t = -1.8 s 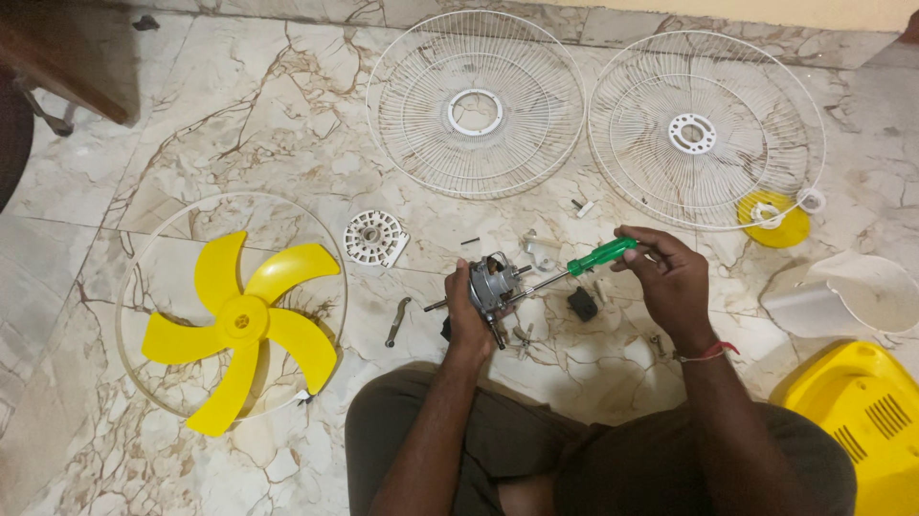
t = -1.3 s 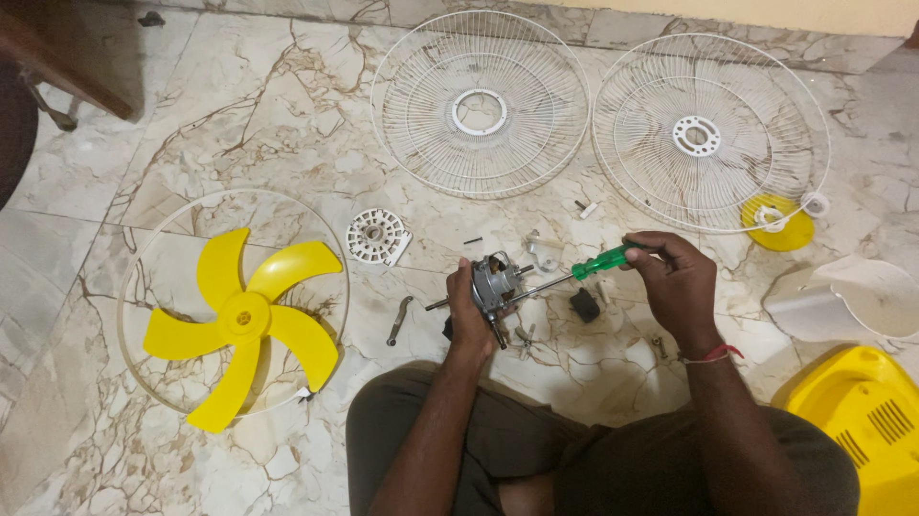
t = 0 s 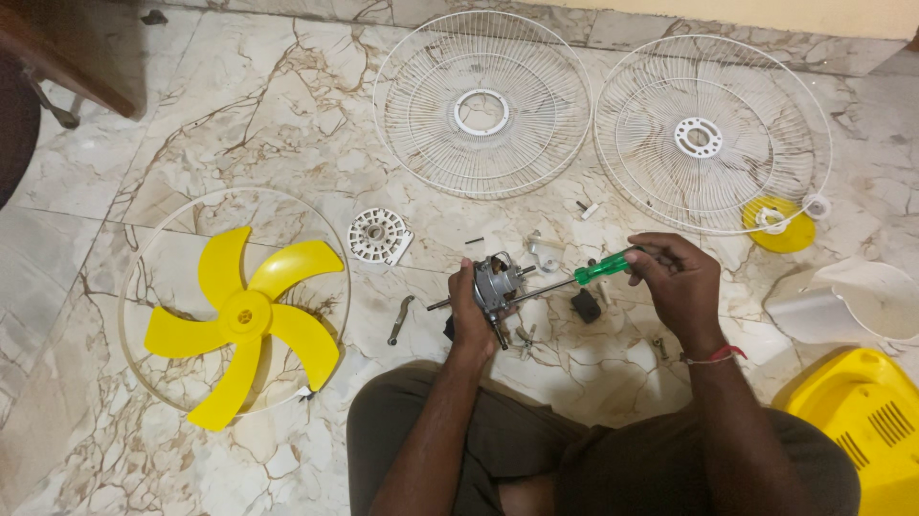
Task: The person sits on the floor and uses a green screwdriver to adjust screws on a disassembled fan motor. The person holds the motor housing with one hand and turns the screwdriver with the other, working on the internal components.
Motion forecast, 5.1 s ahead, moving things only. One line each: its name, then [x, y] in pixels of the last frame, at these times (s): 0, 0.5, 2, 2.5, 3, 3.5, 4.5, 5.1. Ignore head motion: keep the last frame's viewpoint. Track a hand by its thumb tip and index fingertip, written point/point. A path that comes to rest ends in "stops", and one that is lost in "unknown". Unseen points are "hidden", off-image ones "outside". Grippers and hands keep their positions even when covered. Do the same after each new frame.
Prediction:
right hand: [629, 257]/[631, 241] [631, 259]/[629, 238] [628, 261]/[630, 240] [634, 261]/[630, 238] [632, 257]/[631, 239] [630, 264]/[628, 238] [620, 275]/[617, 254] [610, 270]/[608, 265]

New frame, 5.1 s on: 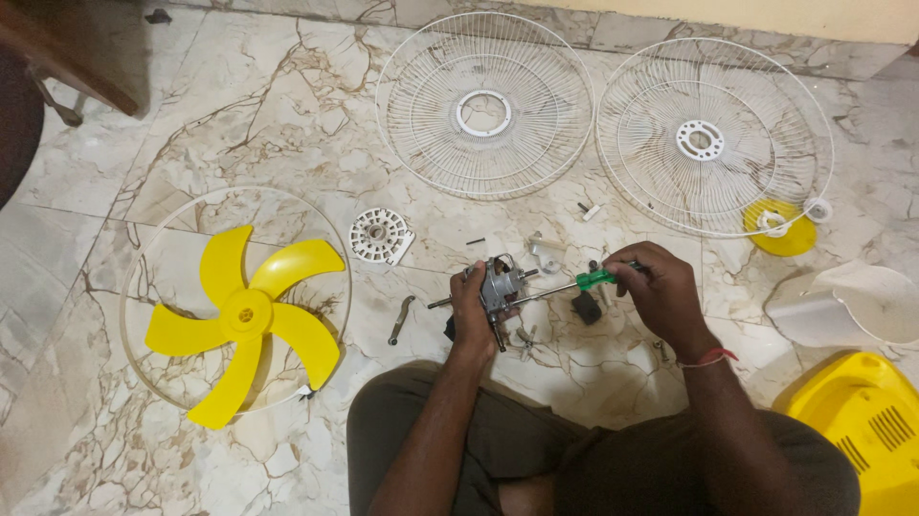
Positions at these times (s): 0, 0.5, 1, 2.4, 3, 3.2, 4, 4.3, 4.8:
right hand: [611, 270]/[609, 264] [609, 284]/[604, 258] [610, 280]/[613, 270] [610, 284]/[609, 264] [614, 283]/[615, 275] [616, 284]/[616, 274] [614, 287]/[615, 274] [614, 281]/[614, 274] [607, 296]/[611, 270]

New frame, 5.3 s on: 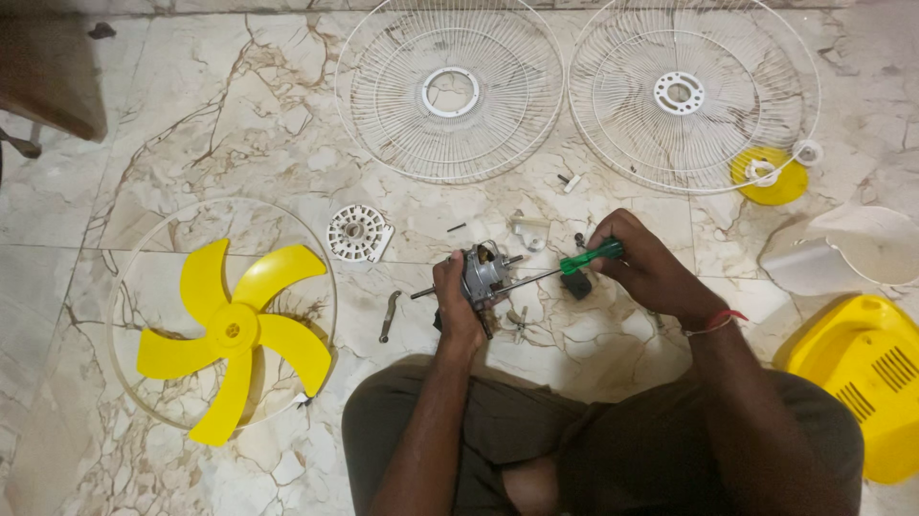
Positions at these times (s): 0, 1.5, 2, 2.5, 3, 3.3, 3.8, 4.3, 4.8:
left hand: [454, 256]/[462, 260] [461, 257]/[467, 259] [460, 256]/[468, 260] [459, 254]/[465, 258] [459, 254]/[467, 258] [459, 254]/[466, 259] [460, 255]/[464, 258] [462, 255]/[468, 257] [472, 258]/[467, 258]

